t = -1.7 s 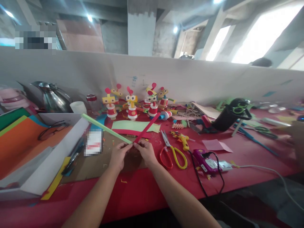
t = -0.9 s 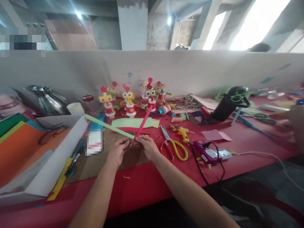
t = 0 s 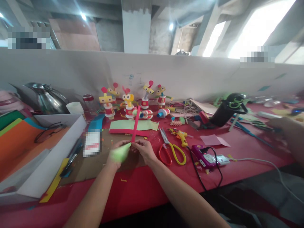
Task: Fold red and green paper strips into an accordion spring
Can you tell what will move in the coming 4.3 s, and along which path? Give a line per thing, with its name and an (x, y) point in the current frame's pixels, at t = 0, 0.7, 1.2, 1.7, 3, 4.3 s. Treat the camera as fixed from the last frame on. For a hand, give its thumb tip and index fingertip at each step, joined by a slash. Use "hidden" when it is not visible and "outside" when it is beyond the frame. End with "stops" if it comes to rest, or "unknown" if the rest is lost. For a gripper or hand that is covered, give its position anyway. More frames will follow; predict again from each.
joined red and green paper strips: (132, 144) (130, 143) (131, 143) (129, 143) (123, 142) (123, 145)
paper cup robot with pale green head: (144, 115) (144, 115) (144, 115) (144, 115) (144, 115) (141, 121)
left hand: (133, 144)/(131, 141) (131, 142)/(129, 140) (132, 143)/(130, 142) (130, 141)/(127, 141) (126, 139)/(124, 140) (123, 142)/(123, 143)
right hand: (132, 142)/(132, 144) (131, 144)/(129, 143) (132, 143)/(132, 145) (131, 142)/(130, 145) (143, 133)/(143, 138) (148, 120)/(143, 118)

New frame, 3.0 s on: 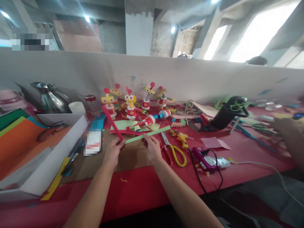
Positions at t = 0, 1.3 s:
right hand: (144, 134)/(144, 138) (149, 121)/(144, 119)

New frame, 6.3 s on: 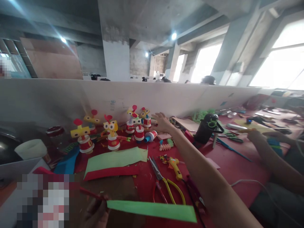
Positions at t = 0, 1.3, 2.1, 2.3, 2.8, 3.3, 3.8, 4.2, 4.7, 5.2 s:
joined red and green paper strips: hidden (118, 185) (129, 173) (118, 186) (118, 186) (116, 187) (119, 182) (118, 186) (120, 185) (121, 183)
right hand: (151, 129)/(151, 116) (119, 186)/(118, 194) (128, 174)/(127, 178) (118, 187)/(118, 189) (117, 188)/(116, 188) (117, 188)/(115, 188) (122, 179)/(122, 181) (118, 186)/(117, 190) (120, 181)/(120, 187) (121, 182)/(122, 187)

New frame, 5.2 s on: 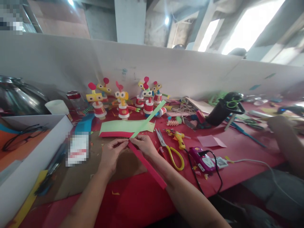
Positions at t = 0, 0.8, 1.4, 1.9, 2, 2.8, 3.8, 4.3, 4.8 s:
left hand: (128, 141)/(128, 139) (129, 146)/(129, 141) (126, 141)/(123, 139) (126, 141)/(124, 139) (127, 142)/(124, 139) (126, 142)/(123, 143) (125, 141)/(123, 140) (110, 135)/(103, 125) (122, 144)/(120, 139)
right hand: (130, 138)/(130, 143) (128, 146)/(127, 145) (127, 141)/(125, 139) (129, 139)/(127, 143) (128, 140)/(128, 143) (127, 141)/(127, 146) (126, 140)/(127, 143) (130, 137)/(130, 140) (126, 139)/(127, 142)

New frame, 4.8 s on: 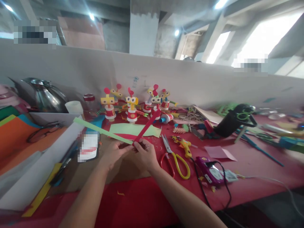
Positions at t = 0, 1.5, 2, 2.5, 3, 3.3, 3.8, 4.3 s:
joined red and green paper strips: (134, 143) (133, 143) (139, 140) (135, 144) (132, 143) (133, 144) stops
left hand: (131, 145)/(129, 140) (132, 142)/(131, 139) (135, 143)/(133, 138) (136, 145)/(137, 142) (134, 143)/(132, 143) stops
right hand: (135, 142)/(135, 145) (134, 145)/(133, 144) (143, 139)/(142, 139) (135, 145)/(135, 143) (136, 142)/(134, 143) (135, 141)/(134, 146) (135, 143)/(134, 145) (134, 145)/(135, 146)

